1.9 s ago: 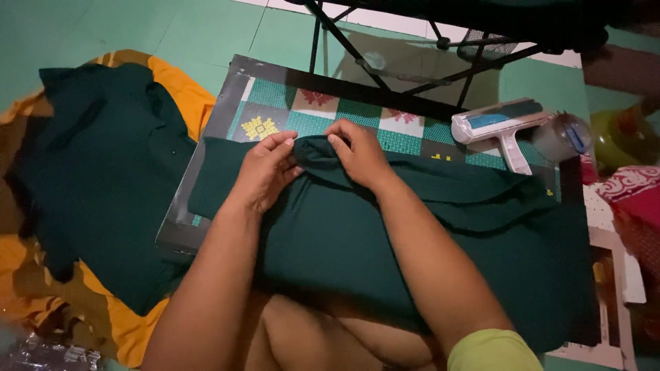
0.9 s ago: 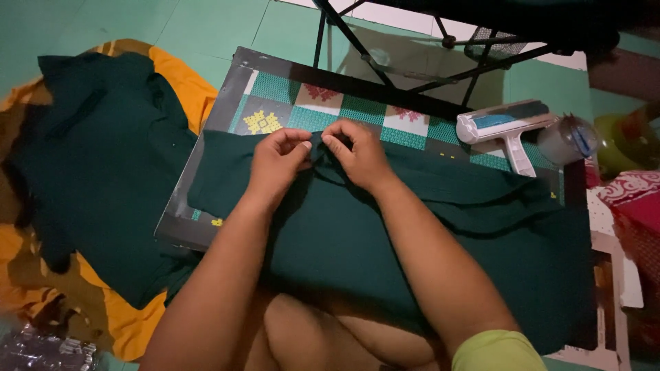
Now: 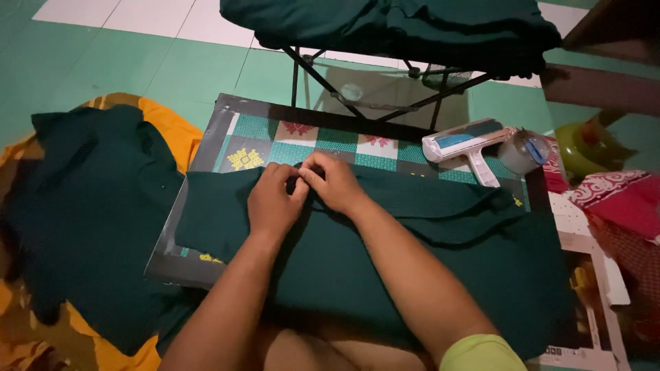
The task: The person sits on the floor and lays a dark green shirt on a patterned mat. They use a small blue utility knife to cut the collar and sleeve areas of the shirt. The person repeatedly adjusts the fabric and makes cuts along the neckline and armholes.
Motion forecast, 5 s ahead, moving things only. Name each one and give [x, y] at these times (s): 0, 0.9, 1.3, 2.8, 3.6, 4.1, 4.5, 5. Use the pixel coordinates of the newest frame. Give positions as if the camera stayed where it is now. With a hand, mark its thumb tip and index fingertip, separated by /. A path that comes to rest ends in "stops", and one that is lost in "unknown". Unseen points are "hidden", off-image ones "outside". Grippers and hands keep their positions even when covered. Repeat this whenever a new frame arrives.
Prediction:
dark green shirt: [369, 247] [364, 252] [366, 253] [365, 255] [367, 257] [360, 259] stops
small blue thread snips: [535, 151] [535, 151] [535, 151] [522, 142] [389, 146] [324, 158] [312, 154] [286, 179]
left hand: [301, 181]/[299, 179] [296, 181]/[293, 177] [295, 180]/[293, 175] [295, 183]/[294, 177] [297, 182]/[294, 177] [300, 182]/[294, 176] [284, 176]/[285, 176] [271, 177]/[271, 176]
right hand: [299, 170]/[301, 170] [302, 166]/[305, 168] [305, 163]/[307, 167] [521, 152]/[529, 153] [404, 146]/[387, 149] [333, 150]/[320, 155] [313, 157]/[309, 153] [293, 175]/[282, 181]

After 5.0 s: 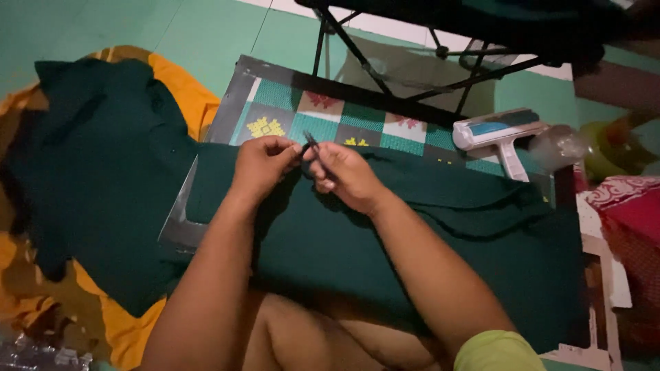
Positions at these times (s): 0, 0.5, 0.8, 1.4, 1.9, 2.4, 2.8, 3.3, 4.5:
small blue thread snips: [317, 150] [318, 168] [318, 168] [314, 173] [318, 175] [317, 175] [314, 173] [334, 151] [546, 202]
left hand: [296, 147]/[295, 147] [287, 147]/[289, 151] [284, 147]/[286, 151] [288, 150]/[291, 154] [292, 153]/[295, 157] [293, 155]/[297, 159] [293, 155]/[297, 159] [281, 143]/[278, 125] [311, 163]/[303, 159]
right hand: [322, 147]/[309, 153] [318, 154]/[307, 166] [319, 151]/[307, 172] [318, 159]/[311, 179] [316, 158]/[310, 178] [314, 159]/[309, 180] [312, 160]/[308, 178] [337, 137]/[321, 153] [525, 204]/[530, 206]

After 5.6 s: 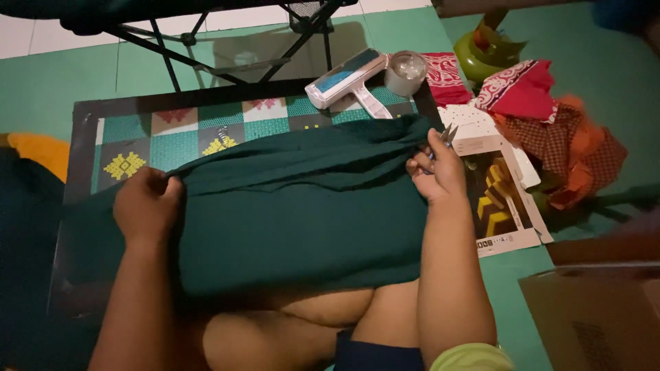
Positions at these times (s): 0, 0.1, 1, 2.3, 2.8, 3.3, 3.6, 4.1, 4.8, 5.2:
dark green shirt: [276, 218] [277, 217] [279, 219] [258, 219] [260, 220] stops
small blue thread snips: [441, 144] [441, 144] [435, 137] [426, 136] [425, 137] [436, 142] [408, 150] [409, 151] [411, 151] [406, 158]
left hand: [174, 181]/[169, 184] [175, 183]/[168, 184] [318, 163]/[310, 135] [388, 129]/[391, 122] [397, 139]/[400, 134] [391, 136]/[392, 135] [389, 135]/[391, 134] stops
right hand: [430, 129]/[434, 140] [428, 130]/[435, 138] [413, 133]/[413, 134] [407, 131]/[411, 140] [407, 132]/[407, 138] [445, 123]/[423, 129] [417, 131]/[390, 134] [412, 137]/[393, 150] [412, 139]/[396, 149] [406, 145]/[394, 156]

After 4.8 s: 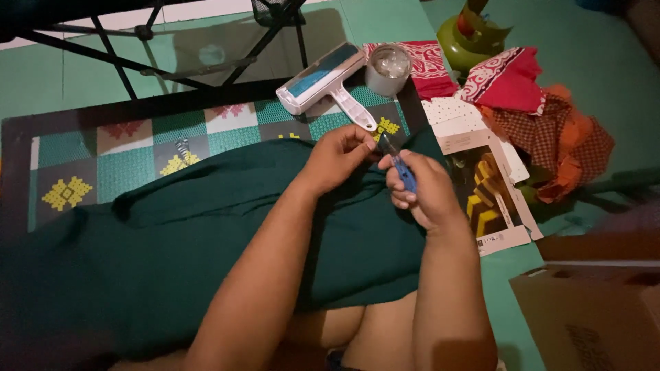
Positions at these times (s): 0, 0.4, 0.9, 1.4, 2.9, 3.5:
small blue thread snips: [400, 166] [396, 172] [393, 168] [391, 166] [396, 55] [399, 61]
left hand: [374, 144]/[376, 142] [376, 143]/[379, 142] [376, 146]/[377, 145] [375, 148]/[378, 146] [387, 172]/[387, 145] [295, 161]/[286, 139]
right hand: [402, 152]/[384, 163] [395, 157]/[382, 170] [392, 152]/[379, 164] [389, 150]/[378, 160] [392, 59]/[405, 43] [400, 152]/[404, 153]

